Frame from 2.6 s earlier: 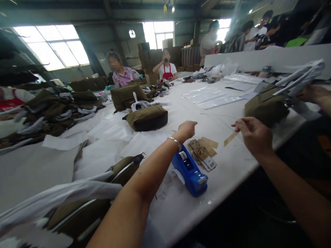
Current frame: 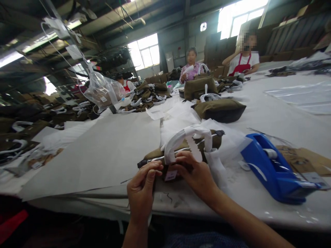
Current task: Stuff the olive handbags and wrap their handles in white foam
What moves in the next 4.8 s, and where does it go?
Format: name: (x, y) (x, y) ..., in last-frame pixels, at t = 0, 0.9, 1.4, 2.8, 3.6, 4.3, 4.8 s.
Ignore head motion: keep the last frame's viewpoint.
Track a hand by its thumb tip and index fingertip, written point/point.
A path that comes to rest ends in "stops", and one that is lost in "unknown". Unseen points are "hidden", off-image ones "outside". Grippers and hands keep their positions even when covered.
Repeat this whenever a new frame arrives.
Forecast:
brown paper hang tag: (171, 173) (182, 175) stops
left hand: (153, 169)/(156, 165) (175, 167)/(178, 163) (176, 168)/(179, 163) (173, 170)/(177, 168) (172, 169)/(178, 168) (174, 169)/(177, 167) (143, 176)/(136, 169)
right hand: (174, 165)/(173, 161) (181, 164)/(183, 165) (181, 165)/(181, 161) (183, 166)/(180, 164) (184, 168)/(178, 167) (181, 166)/(178, 166) (229, 160)/(229, 154)

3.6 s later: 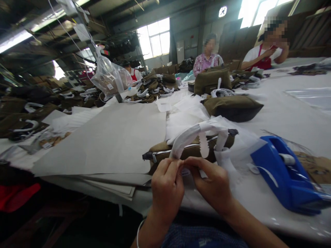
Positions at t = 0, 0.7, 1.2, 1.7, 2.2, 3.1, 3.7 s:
olive handbag with white-wrapped handles: (189, 153) (189, 153) (189, 153) (181, 153) (189, 150) (181, 140) (180, 142)
left hand: (179, 164)/(186, 164) (181, 164)/(184, 163) (148, 167)/(141, 160) (166, 164)/(156, 158) (165, 148)/(146, 141) (165, 135)/(163, 123) (181, 134)/(182, 126)
right hand: (191, 164)/(185, 163) (188, 162)/(186, 162) (242, 161)/(242, 155) (222, 153)/(218, 143) (219, 134)/(217, 119) (166, 123)/(168, 112) (181, 125)/(181, 120)

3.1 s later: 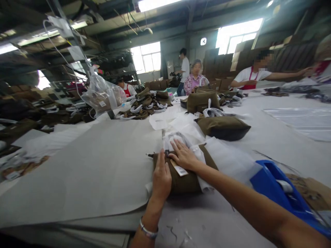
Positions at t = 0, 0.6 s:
left hand: (166, 162)/(163, 149) (182, 160)/(183, 151)
right hand: (166, 150)/(167, 136) (181, 150)/(180, 143)

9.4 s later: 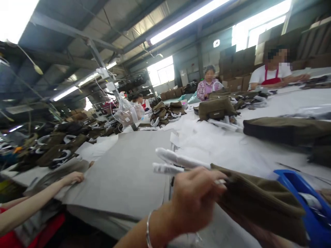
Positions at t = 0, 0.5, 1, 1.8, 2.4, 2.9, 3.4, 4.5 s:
olive handbag with white-wrapped handles: (256, 205) (244, 221) (239, 228) (247, 224) (213, 216) (213, 212) (213, 199) (209, 199)
left hand: (224, 184)/(231, 179) outside/(207, 222) (181, 247)/(193, 242) (211, 194)/(215, 195) (217, 193)/(220, 202) (227, 223)/(239, 233) (222, 195)/(226, 186) (219, 193)/(223, 180)

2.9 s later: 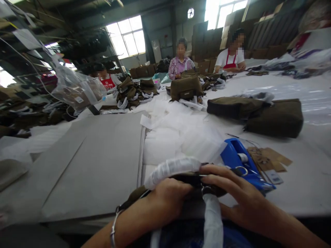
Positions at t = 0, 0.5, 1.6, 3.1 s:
olive handbag with white-wrapped handles: (178, 193) (179, 180) (176, 180) (183, 176)
left hand: (190, 198)/(199, 202) (187, 173)/(191, 164) (185, 172)/(189, 158) (182, 169)/(183, 166)
right hand: (212, 193)/(202, 183) (223, 178)/(203, 171) (213, 172)/(204, 168) (201, 178)/(194, 181)

